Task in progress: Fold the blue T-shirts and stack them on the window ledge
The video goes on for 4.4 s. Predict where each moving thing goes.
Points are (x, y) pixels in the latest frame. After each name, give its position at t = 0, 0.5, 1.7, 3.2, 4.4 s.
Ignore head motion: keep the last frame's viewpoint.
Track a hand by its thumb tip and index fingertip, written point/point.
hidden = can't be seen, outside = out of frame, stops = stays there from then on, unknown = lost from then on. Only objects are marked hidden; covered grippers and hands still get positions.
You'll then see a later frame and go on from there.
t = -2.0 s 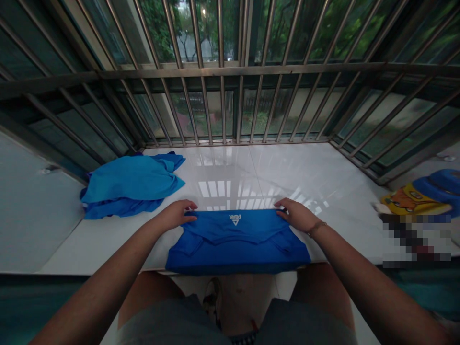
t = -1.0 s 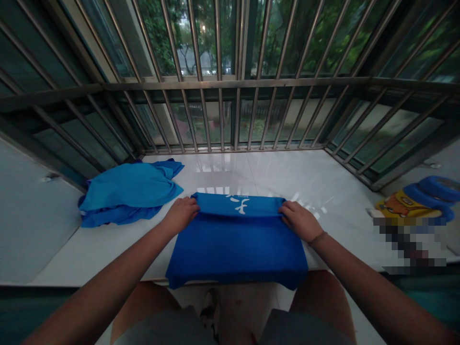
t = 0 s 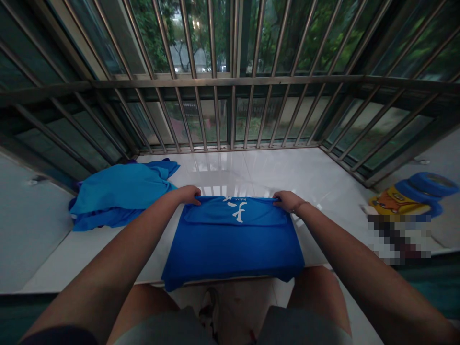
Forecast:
blue T-shirt with white print: (234, 238) (239, 236) (237, 254) (260, 229) (228, 237)
left hand: (199, 204)/(197, 199) (188, 208)/(190, 207) (164, 289)/(173, 284) (179, 244)/(182, 238) (186, 250)/(196, 244)
right hand: (275, 203)/(273, 201) (285, 205)/(280, 203) (314, 274)/(304, 267) (309, 211)/(312, 214) (193, 270)/(192, 266)

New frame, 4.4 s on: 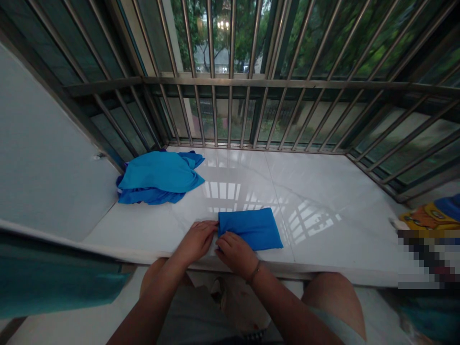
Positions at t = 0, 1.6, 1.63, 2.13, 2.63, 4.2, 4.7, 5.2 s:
blue T-shirt with white print: (249, 229) (368, 214) stops
turquoise T-shirt with green logo: (160, 172) (160, 172) (160, 172) (160, 172) (167, 176) (271, 117) (257, 229) (242, 256)
left hand: (211, 234)/(219, 231) (213, 237)/(218, 230) (213, 237)/(218, 230) (183, 199)/(185, 187) (199, 190)/(199, 190) outside (160, 217)/(166, 212) (200, 261)/(204, 243)
right hand: (216, 253)/(216, 249) (355, 228)/(360, 228) (344, 228)/(349, 228) (300, 231)/(302, 238) (294, 232)/(295, 239) unknown

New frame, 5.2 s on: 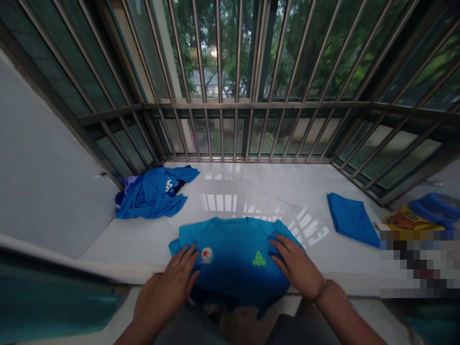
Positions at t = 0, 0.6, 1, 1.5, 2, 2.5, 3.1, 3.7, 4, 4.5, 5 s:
turquoise T-shirt with green logo: (234, 264) (232, 260) (238, 272) (246, 257) (252, 245) (247, 241) (240, 246) (244, 248) (246, 251) (253, 244) (251, 239)
left hand: (194, 272)/(199, 253) (198, 239)/(194, 226) (193, 257)/(179, 267) unknown

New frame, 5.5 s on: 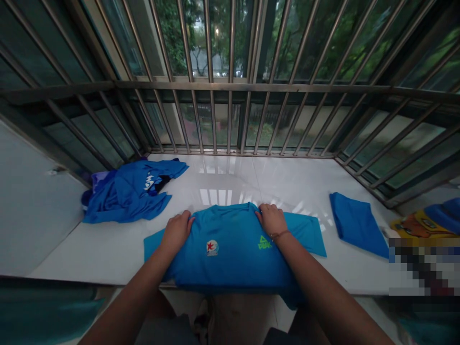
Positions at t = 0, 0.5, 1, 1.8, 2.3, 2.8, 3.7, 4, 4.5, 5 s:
turquoise T-shirt with green logo: (234, 250) (232, 243) (237, 242) (231, 240) (230, 242) (231, 241) (233, 242) (234, 240) (231, 240) (230, 245)
left hand: (193, 218)/(190, 219) (212, 183)/(214, 178) (248, 193)/(249, 188) (248, 190)/(253, 186) (254, 198)/(255, 191) (256, 201)/(256, 190) (256, 198)/(255, 189) (254, 199)/(255, 190) (200, 197)/(197, 194) (180, 199)/(180, 203)
right hand: (256, 212)/(259, 211) (256, 192)/(262, 190) (306, 220)/(313, 217) (243, 248)/(241, 246) (282, 242)/(278, 231) (292, 236)/(290, 232) (286, 239)/(282, 229) (251, 256)/(252, 235) stops

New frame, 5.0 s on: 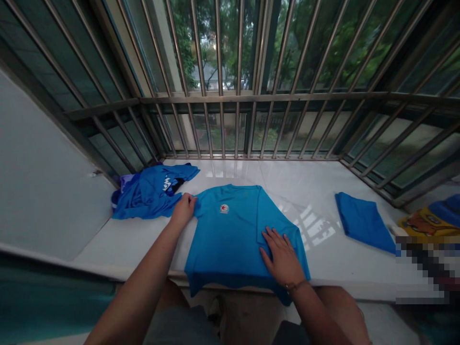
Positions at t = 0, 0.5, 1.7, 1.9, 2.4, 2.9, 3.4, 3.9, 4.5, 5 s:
left hand: (196, 198)/(195, 202) (199, 236)/(206, 222) (195, 221)/(203, 216) (196, 222)/(203, 217) (195, 220)/(202, 216) (197, 221)/(203, 216) (196, 219)/(204, 217) (200, 218)/(203, 219) (199, 219)/(203, 218) (195, 220)/(202, 217)
right hand: (262, 247)/(261, 233) (258, 240)/(255, 232) (236, 189)/(239, 184) (233, 184)/(235, 181) (238, 182)/(238, 182) (220, 243)/(221, 221) (234, 228)/(229, 227) (231, 190)/(234, 191) (214, 217)/(215, 212) (216, 210)/(215, 217)

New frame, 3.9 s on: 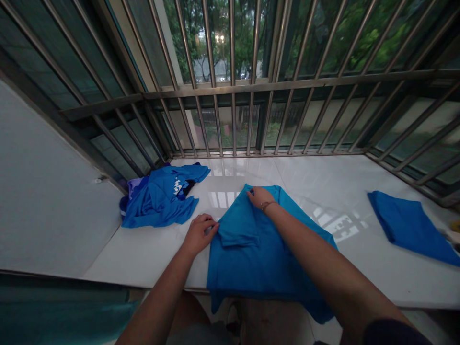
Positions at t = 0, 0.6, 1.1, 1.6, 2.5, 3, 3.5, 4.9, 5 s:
turquoise T-shirt with green logo: (267, 246) (267, 246) (270, 250) (272, 248) (268, 245) (277, 268) (283, 289) (273, 254) (274, 253)
left hand: (217, 225)/(219, 226) (215, 226)/(219, 224) (211, 227)/(218, 223) (210, 226)/(219, 224) (195, 314)/(198, 317) (234, 314)/(229, 293) outside/(230, 332) (223, 291)/(218, 305) (227, 251)/(224, 263)
right hand: (247, 192)/(250, 193) (232, 224)/(233, 217) (234, 215)/(232, 223) (231, 254)/(225, 254) (320, 311)/(319, 304) unknown

